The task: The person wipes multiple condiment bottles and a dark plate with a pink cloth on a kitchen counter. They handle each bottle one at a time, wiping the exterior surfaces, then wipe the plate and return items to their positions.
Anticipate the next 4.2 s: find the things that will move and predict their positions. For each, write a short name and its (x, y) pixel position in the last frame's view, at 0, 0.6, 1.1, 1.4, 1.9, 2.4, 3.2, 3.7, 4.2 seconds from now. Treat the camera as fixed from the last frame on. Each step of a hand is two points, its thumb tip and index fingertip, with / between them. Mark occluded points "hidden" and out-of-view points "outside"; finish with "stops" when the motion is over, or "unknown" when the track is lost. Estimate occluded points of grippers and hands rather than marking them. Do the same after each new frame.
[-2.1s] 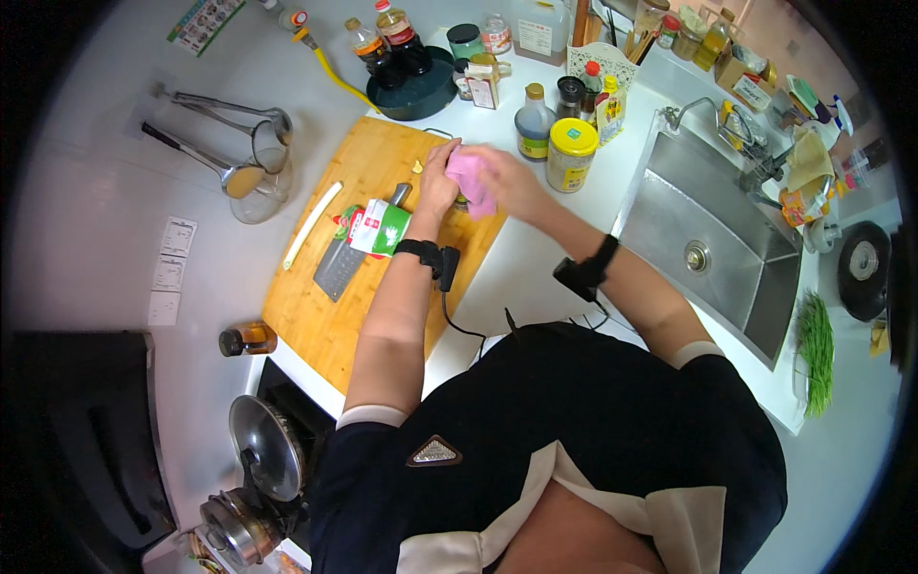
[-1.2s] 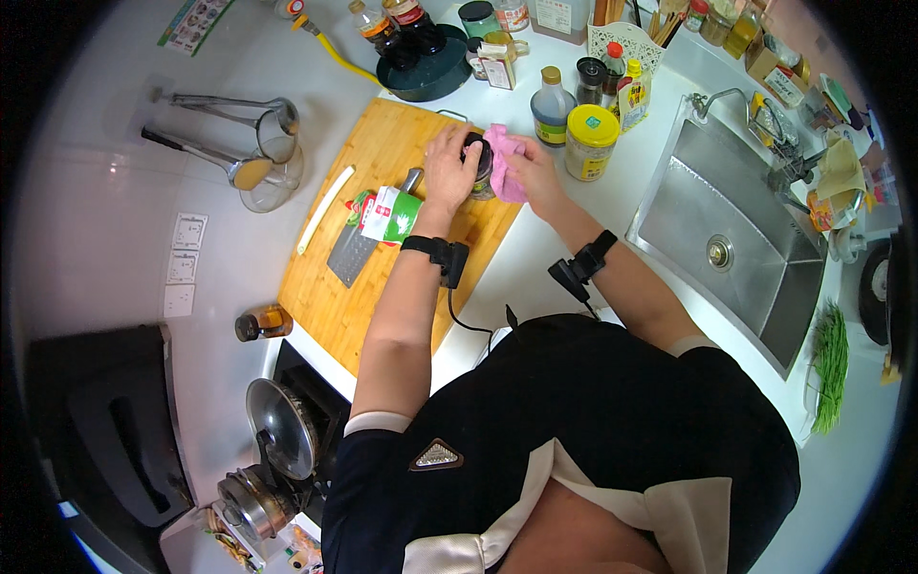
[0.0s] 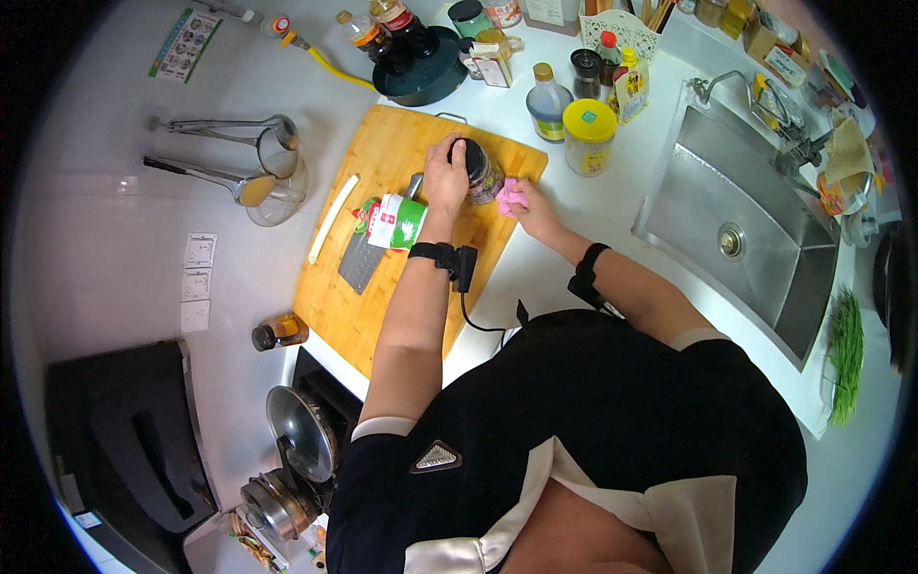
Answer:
pink cloth: (509, 197) (514, 189) (512, 174) (522, 169) (519, 186) (523, 186) (487, 163) (443, 125) (387, 94)
glass jar with black lid: (478, 171) (480, 170) (480, 168) (482, 169) (483, 169) (485, 163) (379, 146) (373, 146) (365, 150)
left hand: (460, 142)/(459, 135) (459, 140)/(458, 135) (457, 140)/(462, 133) (457, 139)/(463, 133) (463, 138)/(462, 133) (501, 172)/(476, 131) (390, 142)/(361, 115) (382, 143)/(358, 118) (366, 87)/(384, 78)
right hand: (511, 197)/(511, 182) (509, 194)/(513, 186) (520, 172)/(514, 169) (534, 154)/(522, 152) (517, 189)/(520, 181) (515, 187)/(518, 180) (482, 141)/(482, 150) (433, 106)/(435, 114) (355, 74)/(383, 85)

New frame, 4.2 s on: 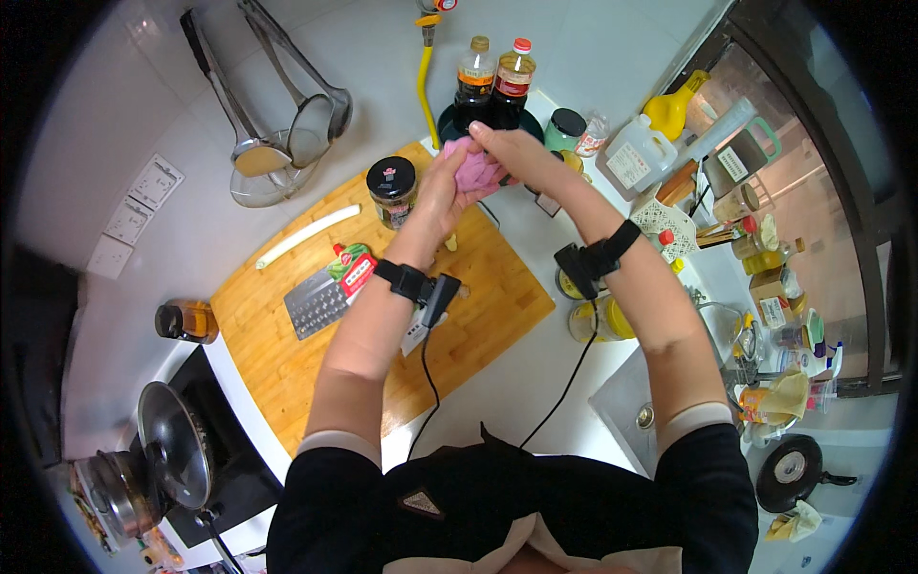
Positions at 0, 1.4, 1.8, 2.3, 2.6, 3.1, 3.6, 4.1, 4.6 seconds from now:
pink cloth: (473, 165) (463, 239) (458, 257) (518, 331) (489, 336) (536, 338) (623, 395) (643, 405) (598, 365)
dark sauce bottle with orange label and gold cap: (473, 83) (481, 99) (532, 175) (564, 276) (563, 359) (562, 385) (583, 422) stops
left hand: (460, 141)/(478, 143) (446, 223)/(463, 218) (436, 236)/(457, 234) (504, 276)/(527, 283) (499, 311)/(499, 323) (526, 326)/(540, 310) (623, 390)/(631, 370) (632, 351)/(632, 348) (563, 320)/(561, 323)
right hand: (472, 125)/(474, 150) (478, 57)/(491, 44) (565, 94)/(575, 88) (588, 224)/(599, 220) (582, 310)/(592, 311) (556, 360)/(571, 347) (625, 400)/(652, 374) (657, 392)/(656, 372) (629, 350)/(626, 336)

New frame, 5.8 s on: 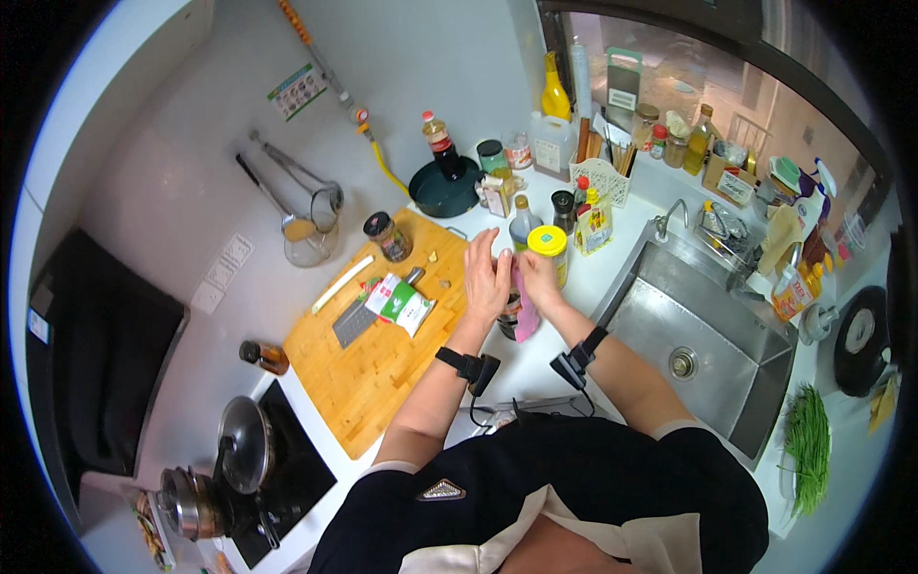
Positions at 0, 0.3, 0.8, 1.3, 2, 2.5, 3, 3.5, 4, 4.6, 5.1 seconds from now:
pink cloth: (525, 304) (534, 305) (539, 305) (520, 272) (528, 286) (529, 307) (527, 303) (536, 272) (508, 257) (511, 241) (510, 254)
left hand: (507, 253)/(495, 232) (505, 257)/(503, 248) (503, 259)/(507, 262) (506, 257)/(508, 258) (506, 259)/(508, 262) (504, 258)/(505, 262) (502, 259)/(504, 265) (512, 260)/(502, 258) (518, 269)/(509, 265) stops
right hand: (517, 256)/(512, 263) (531, 273)/(528, 279) (534, 266)/(535, 271) (520, 270)/(507, 249) (533, 269)/(522, 260) (534, 284)/(521, 290) (532, 285)/(518, 291) (546, 249)/(536, 249) (509, 255)/(498, 253) (513, 256)/(506, 248) (513, 246)/(501, 251)

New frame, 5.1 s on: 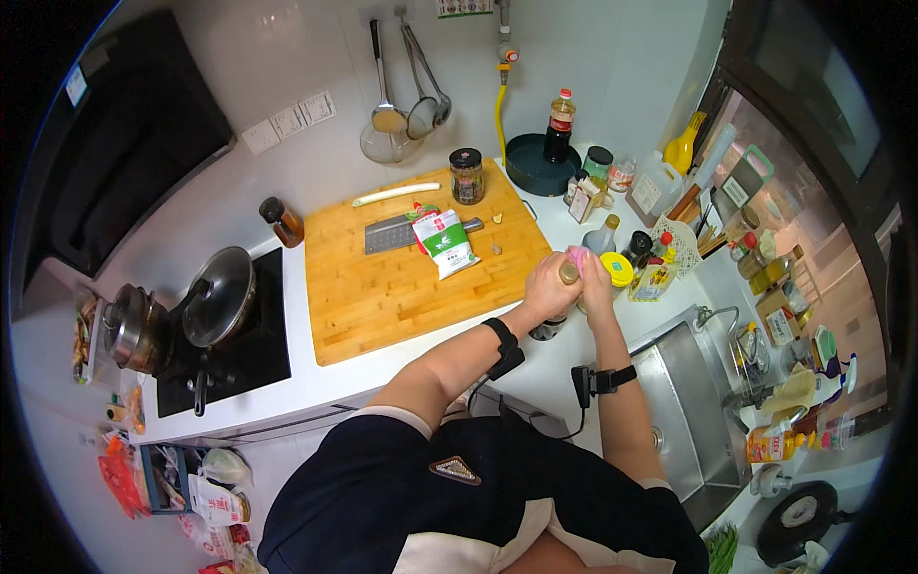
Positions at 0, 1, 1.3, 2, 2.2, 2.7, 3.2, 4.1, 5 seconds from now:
pink cloth: (578, 260) (572, 315) (558, 336) (584, 270) (541, 256) (558, 264) (530, 302) (545, 272) (538, 288)
dark sauce bottle with orange label and gold cap: (554, 309) (553, 309) (552, 308) (550, 313) (550, 313) (550, 313) (552, 300) (553, 293) (554, 284)
left hand: (581, 277)/(571, 268) (580, 279)/(568, 270) (580, 279)/(568, 270) (570, 273)/(567, 255) (536, 249)/(544, 238) (559, 267)/(566, 265) (533, 296)/(541, 299) (538, 264)/(545, 248) (535, 288)/(536, 270)
right hand: (586, 255)/(571, 253) (586, 278)/(568, 278) (576, 307)/(559, 317) (592, 273)/(592, 248) (560, 278)/(556, 246) (568, 265)/(574, 259) (562, 268)/(567, 263) (554, 250)/(558, 248) (557, 254)/(566, 250)

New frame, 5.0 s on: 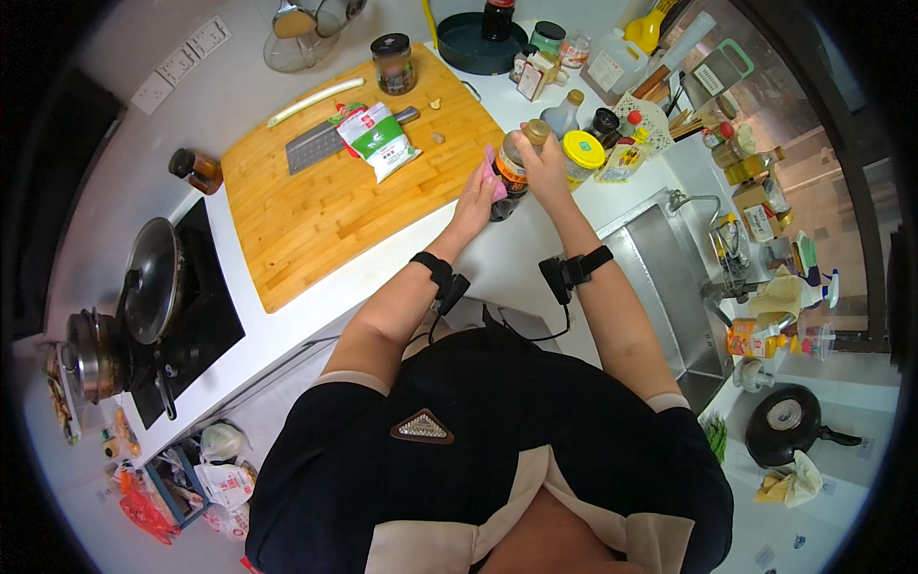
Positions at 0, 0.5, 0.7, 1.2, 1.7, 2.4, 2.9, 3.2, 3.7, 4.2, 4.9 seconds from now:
pink cloth: (493, 175) (492, 161) (486, 210) (499, 202) (496, 194) (499, 221) (535, 129) (520, 128) (524, 190) (511, 139) (515, 182)
dark sauce bottle with orange label and gold cap: (514, 169) (509, 173) (504, 177) (504, 170) (504, 167) (506, 164) (504, 180) (504, 180) (503, 178) (491, 179) (486, 179)
left hand: (490, 175)/(488, 156) (485, 153)/(495, 140) (480, 195)/(476, 184) (486, 179)/(507, 179) (480, 174)/(501, 174) (493, 197)/(509, 200) (528, 159)/(517, 122) (529, 156)/(514, 131) (528, 152)/(512, 139) (508, 150)/(503, 140) (494, 152)/(487, 141)
right hand: (513, 135)/(523, 131) (505, 141)/(519, 136) (504, 146)/(515, 138) (500, 148)/(517, 140) (498, 146)/(520, 137) (499, 233)/(502, 201) (537, 149)/(542, 118) (528, 140)/(523, 119) (533, 168)/(521, 170) (524, 152)/(512, 138) (521, 167)/(517, 161)

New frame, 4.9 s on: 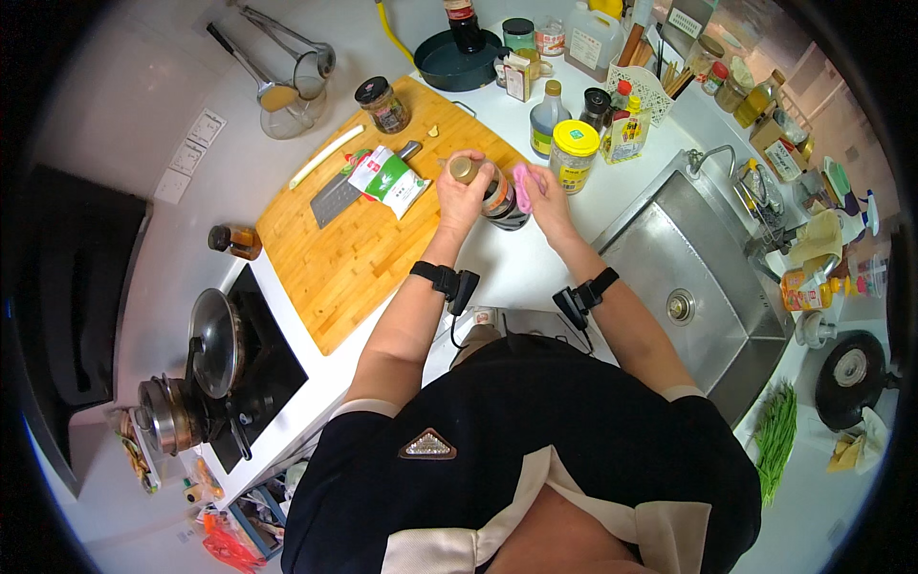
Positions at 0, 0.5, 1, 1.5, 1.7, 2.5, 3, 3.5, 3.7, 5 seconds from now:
pink cloth: (522, 188) (516, 188) (524, 188) (514, 191) (530, 213) (524, 202) (492, 175) (531, 196) (508, 171) (527, 189)
dark sauce bottle with orange label and gold cap: (492, 194) (485, 198) (486, 200) (482, 201) (482, 199) (475, 193) (473, 182) (497, 197) (499, 198) (492, 200)
left hand: (489, 167)/(480, 158) (476, 177)/(472, 165) (473, 176)/(468, 166) (466, 180)/(462, 170) (466, 172)/(463, 166) (451, 163)/(447, 160) (475, 158)/(472, 156) (491, 170)/(485, 161) (493, 173)/(488, 160) (479, 178)/(473, 167)
right hand: (523, 173)/(519, 167) (512, 184)/(511, 184) (520, 178)/(516, 169) (517, 190)/(513, 186) (526, 207)/(525, 211) (526, 205)/(527, 188) (497, 189)/(499, 168) (529, 196)/(528, 184) (514, 172)/(509, 163) (531, 192)/(532, 197)

